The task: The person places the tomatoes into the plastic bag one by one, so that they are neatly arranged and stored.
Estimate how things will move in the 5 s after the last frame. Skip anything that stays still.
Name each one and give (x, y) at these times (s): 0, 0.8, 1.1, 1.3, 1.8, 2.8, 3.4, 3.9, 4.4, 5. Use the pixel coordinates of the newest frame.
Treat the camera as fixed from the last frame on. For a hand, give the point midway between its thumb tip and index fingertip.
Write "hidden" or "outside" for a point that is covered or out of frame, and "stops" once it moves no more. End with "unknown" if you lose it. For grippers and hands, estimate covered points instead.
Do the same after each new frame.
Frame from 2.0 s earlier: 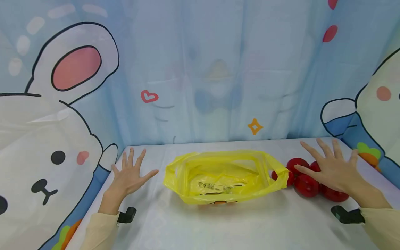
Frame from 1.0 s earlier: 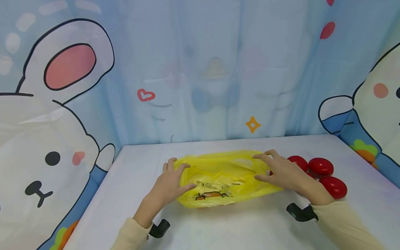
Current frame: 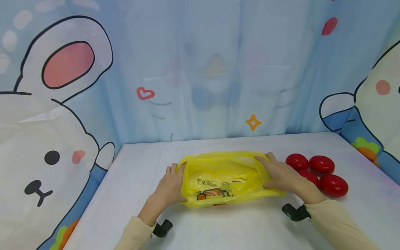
left hand: (200, 179) (196, 178) (196, 178) (195, 178) (195, 175) (193, 169) (201, 175) stops
right hand: (268, 171) (273, 170) (275, 171) (275, 169) (271, 168) (271, 166) (270, 175) (272, 175) (271, 173) (282, 149)

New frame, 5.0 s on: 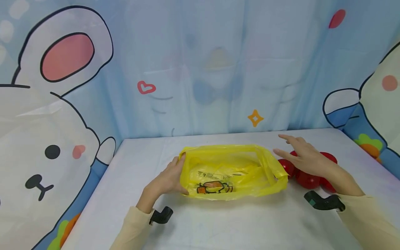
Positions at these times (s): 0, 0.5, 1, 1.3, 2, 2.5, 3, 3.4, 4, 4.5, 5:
red tomato: (284, 168) (284, 168) (283, 167) (282, 166) (279, 135) (222, 149) (201, 170) (199, 172) (201, 175) stops
right hand: (285, 146) (284, 170) (283, 171) (283, 171) (280, 138) (227, 152) (210, 174) (210, 174) (211, 178) (211, 176) (239, 150)

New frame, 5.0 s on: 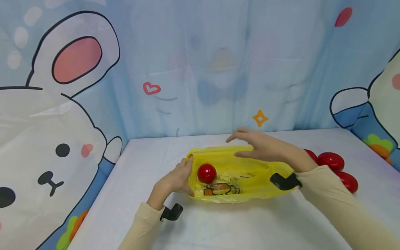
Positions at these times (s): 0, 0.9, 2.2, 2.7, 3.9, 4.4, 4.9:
red tomato: (313, 179) (313, 179) (312, 179) (312, 180) (242, 145) (222, 163) (217, 158)
right hand: (242, 150) (317, 175) (313, 182) (314, 182) (245, 149) (229, 166) (226, 160)

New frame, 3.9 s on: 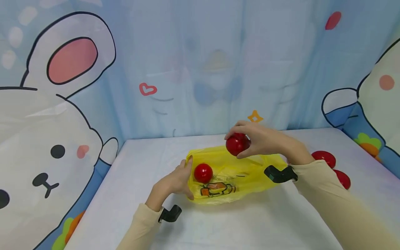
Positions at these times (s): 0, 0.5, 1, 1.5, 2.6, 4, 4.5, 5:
red tomato: (238, 144) (218, 162) (213, 157) (212, 159) (215, 159) stops
red tomato: (298, 157) (298, 157) (298, 157) (298, 157) (298, 157) hidden (291, 144) (238, 124)
right hand: (241, 148) (225, 166) (222, 159) (220, 160) (289, 134) unknown

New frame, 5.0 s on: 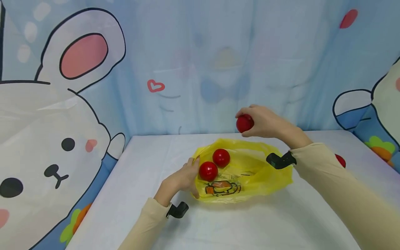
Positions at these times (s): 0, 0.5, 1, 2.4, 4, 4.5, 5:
red tomato: (245, 124) (220, 149) (222, 169) (225, 175) stops
right hand: (250, 128) (226, 154) (230, 173) (233, 172) (342, 184) unknown

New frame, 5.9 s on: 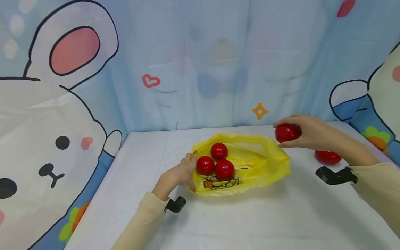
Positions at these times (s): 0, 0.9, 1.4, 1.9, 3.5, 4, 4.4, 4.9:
red tomato: (288, 133) (233, 145) (236, 147) (236, 151) (241, 151) stops
red tomato: (327, 155) (327, 155) (327, 155) (327, 155) (327, 155) (306, 140) (290, 129) (271, 117)
right hand: (285, 138) (240, 149) (243, 150) (244, 152) unknown

